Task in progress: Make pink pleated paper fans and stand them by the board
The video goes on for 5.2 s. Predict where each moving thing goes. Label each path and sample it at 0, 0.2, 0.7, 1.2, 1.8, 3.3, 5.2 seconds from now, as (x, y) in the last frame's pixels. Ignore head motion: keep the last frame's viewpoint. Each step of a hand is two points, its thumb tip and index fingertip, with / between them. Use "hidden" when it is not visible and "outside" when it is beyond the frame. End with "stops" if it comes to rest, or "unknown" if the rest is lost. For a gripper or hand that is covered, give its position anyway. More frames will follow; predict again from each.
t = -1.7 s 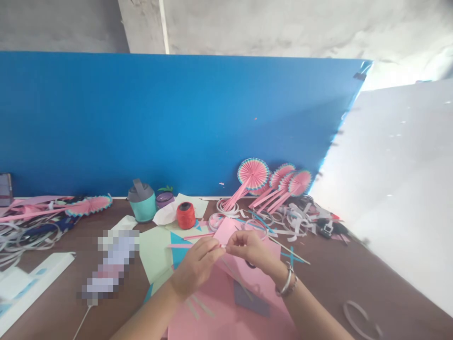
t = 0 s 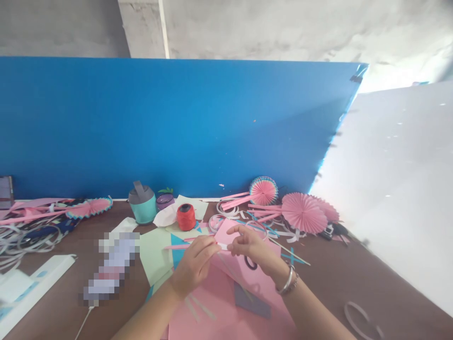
right hand: (228, 247)/(229, 235) (226, 248)/(228, 238) (226, 244)/(227, 239) (228, 248)/(232, 252) (228, 249)/(233, 253) (231, 254)/(232, 259) unknown

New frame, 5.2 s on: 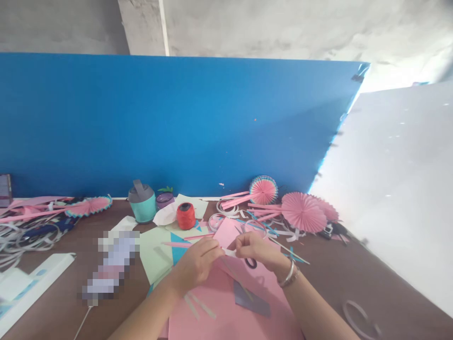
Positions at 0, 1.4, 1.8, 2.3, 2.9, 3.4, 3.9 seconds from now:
pink pleated paper fan with blue edge: (224, 252) (223, 255) (221, 254) (213, 250) (211, 244) (209, 242) (210, 247)
left hand: (211, 254)/(226, 255) (212, 258)/(228, 256) (213, 255)/(223, 254) (203, 249)/(208, 249) (202, 236)/(202, 234) (205, 232)/(203, 229) (209, 230)/(214, 235)

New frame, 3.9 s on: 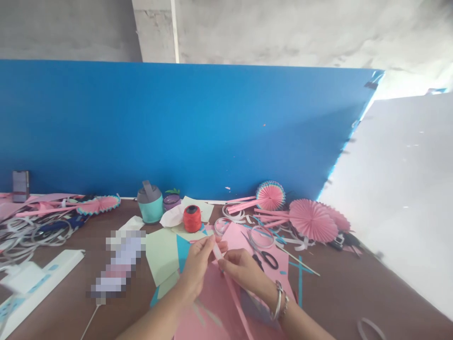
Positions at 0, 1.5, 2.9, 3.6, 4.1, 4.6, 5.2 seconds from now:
pink pleated paper fan with blue edge: (217, 251) (220, 251) (226, 243) stops
left hand: (218, 234)/(221, 239) (218, 237)/(224, 241) (226, 251)/(228, 249) stops
right hand: (218, 262)/(222, 275) (219, 260)/(219, 272) (232, 248)/(229, 255) stops

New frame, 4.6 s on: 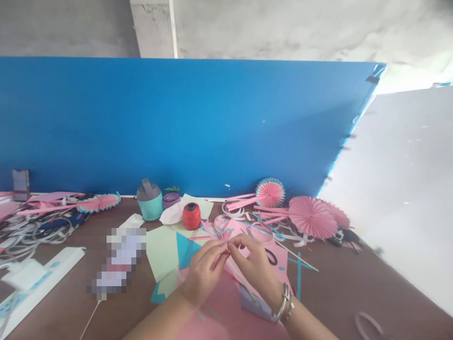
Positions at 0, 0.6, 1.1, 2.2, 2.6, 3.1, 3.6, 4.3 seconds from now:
pink pleated paper fan with blue edge: (226, 240) (226, 239) (227, 239) (229, 239) (225, 236) (182, 202) (176, 199) (217, 227)
long pink paper handle strip: (204, 237) (204, 237) (204, 237) (204, 237) (204, 237) (204, 237) (202, 235) (240, 230)
left hand: (224, 251)/(229, 245) (224, 250)/(229, 245) (225, 251)/(230, 246) (226, 253)/(232, 247) (218, 243)/(221, 238) (170, 211)/(169, 205) (165, 209)/(163, 206) (202, 235)/(207, 226)
right hand: (230, 244)/(228, 251) (230, 247)/(227, 254) (231, 248)/(228, 255) (233, 249)/(233, 256) (249, 233)/(248, 239) (245, 228)/(242, 228) (197, 239)/(201, 242) (235, 226)/(237, 239)

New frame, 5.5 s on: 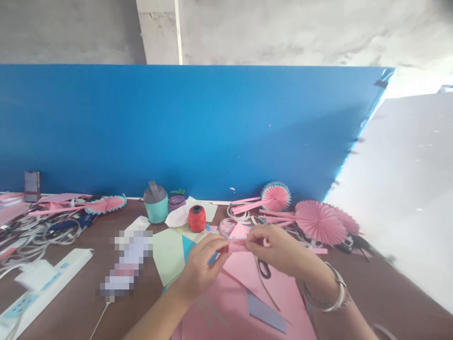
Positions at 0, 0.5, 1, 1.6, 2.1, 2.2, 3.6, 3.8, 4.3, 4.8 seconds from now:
pink pleated paper fan with blue edge: (236, 245) (237, 246) (237, 246) (237, 246) (234, 244) (232, 241) (241, 215) (242, 215) (233, 206) (229, 204)
long pink paper handle strip: (277, 248) (277, 248) (277, 248) (277, 246) (269, 241) (266, 238) (275, 199) (272, 203) (286, 205) (293, 208)
left hand: (225, 253)/(233, 245) (226, 254)/(235, 246) (225, 255)/(234, 246) (223, 257)/(234, 253) (220, 254)/(228, 249) (216, 249)/(223, 245) (234, 232)/(241, 224) (234, 234)/(242, 226) (220, 218)/(223, 213) (223, 218)/(222, 214)
right hand: (250, 244)/(257, 255) (252, 245)/(257, 255) (250, 244)/(259, 255) (247, 243)/(257, 246) (244, 239)/(255, 242) (246, 230)/(251, 233) (251, 208)/(249, 200) (257, 203)/(250, 205) (260, 209)/(254, 205) (255, 218)/(253, 210)

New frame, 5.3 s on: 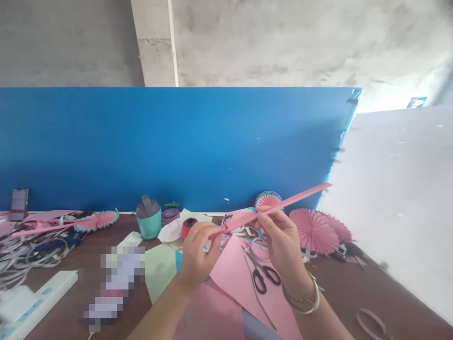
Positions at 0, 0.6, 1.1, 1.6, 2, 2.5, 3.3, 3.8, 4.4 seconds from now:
pink pleated paper fan with blue edge: (237, 223) (237, 224) (237, 222) (240, 235) (249, 245) (255, 255) (272, 279) (230, 231) (204, 210)
long pink paper handle strip: (277, 207) (274, 209) (278, 211) (288, 212) (283, 209) (288, 211) (241, 212) (229, 266) (225, 242)
left hand: (218, 236)/(223, 231) (213, 236)/(222, 231) (213, 237)/(221, 224) (214, 238)/(226, 229) (221, 243)/(237, 237) (226, 248)/(245, 246) (240, 267)/(258, 275) (228, 238)/(230, 234) (199, 220)/(208, 219)
right hand: (260, 214)/(257, 210) (260, 212)/(259, 216) (265, 210)/(266, 222) (265, 213)/(268, 212) (265, 212)/(266, 215) (271, 219)/(271, 222) unknown

